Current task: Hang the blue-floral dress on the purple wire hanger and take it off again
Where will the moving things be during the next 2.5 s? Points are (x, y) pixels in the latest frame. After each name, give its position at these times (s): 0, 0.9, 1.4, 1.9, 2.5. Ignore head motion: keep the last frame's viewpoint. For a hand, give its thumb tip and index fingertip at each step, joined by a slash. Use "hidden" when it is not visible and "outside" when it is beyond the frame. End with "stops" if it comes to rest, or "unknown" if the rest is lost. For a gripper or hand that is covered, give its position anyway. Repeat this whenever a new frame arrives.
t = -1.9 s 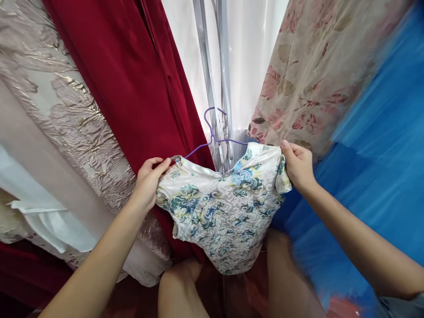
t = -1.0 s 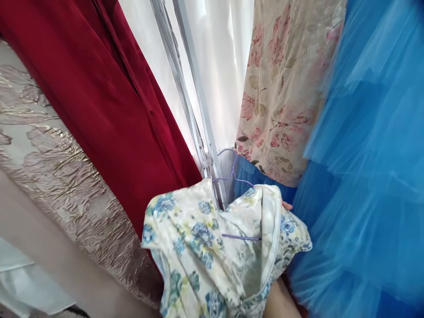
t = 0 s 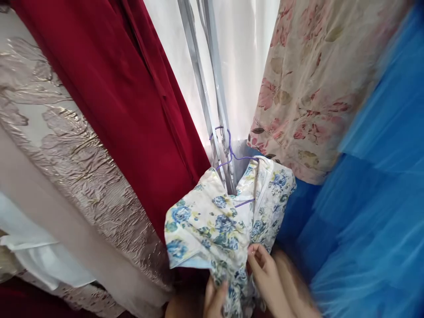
white dress with blue flowers: (229, 231) (241, 223) (235, 228) (232, 229) (236, 227)
left hand: (219, 251)/(218, 255) (256, 278)/(257, 287) (255, 279)/(252, 293) (247, 273)/(241, 262) (231, 197)/(234, 202)
right hand: (245, 252)/(247, 259) (251, 272)/(259, 280) (229, 194)/(242, 199) (231, 190)/(242, 196) (237, 197)/(248, 207)

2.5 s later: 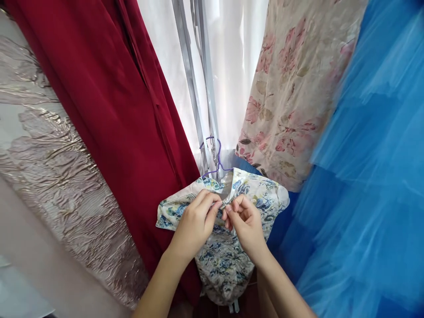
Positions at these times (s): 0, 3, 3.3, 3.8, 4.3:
white dress with blue flowers: (224, 234) hidden hidden (266, 288) (227, 285)
purple wire hanger: (220, 171) (217, 186) stops
left hand: (219, 205)/(222, 210) (207, 213)/(202, 198) (222, 232)/(217, 210) outside/(227, 309) (181, 308)/(175, 301)

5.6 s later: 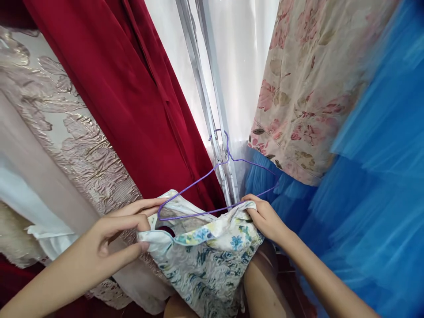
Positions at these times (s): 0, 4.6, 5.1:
white dress with blue flowers: (207, 252) (212, 222) (219, 222)
right hand: (247, 205)/(241, 212) (232, 258)/(235, 269) (231, 254)/(238, 267)

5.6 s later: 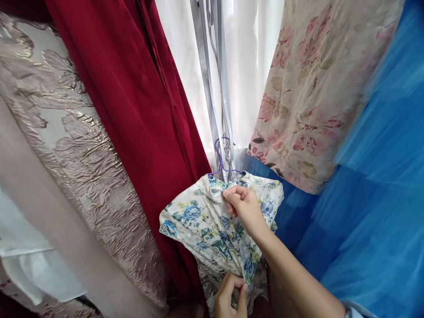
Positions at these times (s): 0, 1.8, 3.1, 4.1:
white dress with blue flowers: (222, 231) (233, 261) (250, 237) (227, 237)
left hand: (243, 283)/(244, 295) (225, 236)/(227, 235) (227, 277)/(229, 297) (189, 176)/(186, 166)
right hand: (225, 191)/(227, 200) (243, 285)/(239, 268) unknown

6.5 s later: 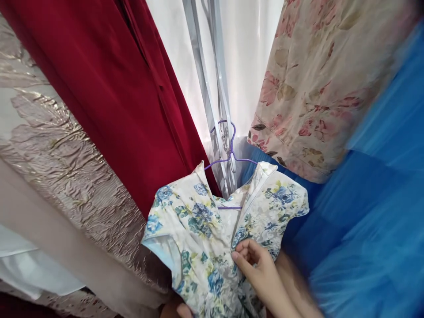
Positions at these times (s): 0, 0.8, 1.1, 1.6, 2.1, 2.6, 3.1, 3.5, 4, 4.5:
white dress with blue flowers: (222, 237) (230, 221) (236, 215) (235, 222) (234, 218) (241, 227) (236, 212) (265, 231) (285, 264) (291, 291)
left hand: (239, 277)/(232, 254) (240, 282)/(239, 270) (249, 271)/(250, 268) (254, 280)/(255, 288) (253, 276)/(255, 272) (243, 186)/(244, 189) (156, 184)/(156, 187) (229, 220)/(231, 220) (261, 250)/(265, 254) (249, 303)/(248, 283)
right hand: (233, 252)/(236, 256) (247, 267)/(251, 282) (252, 274)/(258, 290) (241, 222)/(243, 233) (240, 184)/(237, 190) (246, 187)/(249, 197) (250, 244)/(255, 252) (264, 258)/(270, 265) (253, 270)/(252, 242) (283, 230)/(287, 242)

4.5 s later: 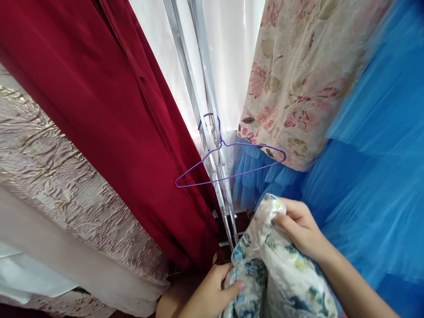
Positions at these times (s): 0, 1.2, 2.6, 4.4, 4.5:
white dress with blue flowers: (275, 269) (224, 225) (225, 212) (201, 227) (199, 227)
purple wire hanger: (227, 159) (227, 159) (220, 152) (209, 163) (209, 163)
left hand: (239, 285)/(238, 267) (186, 165)/(193, 167) (190, 158)/(188, 159) unknown
right hand: (267, 215)/(270, 226) (254, 208)/(253, 215) unknown

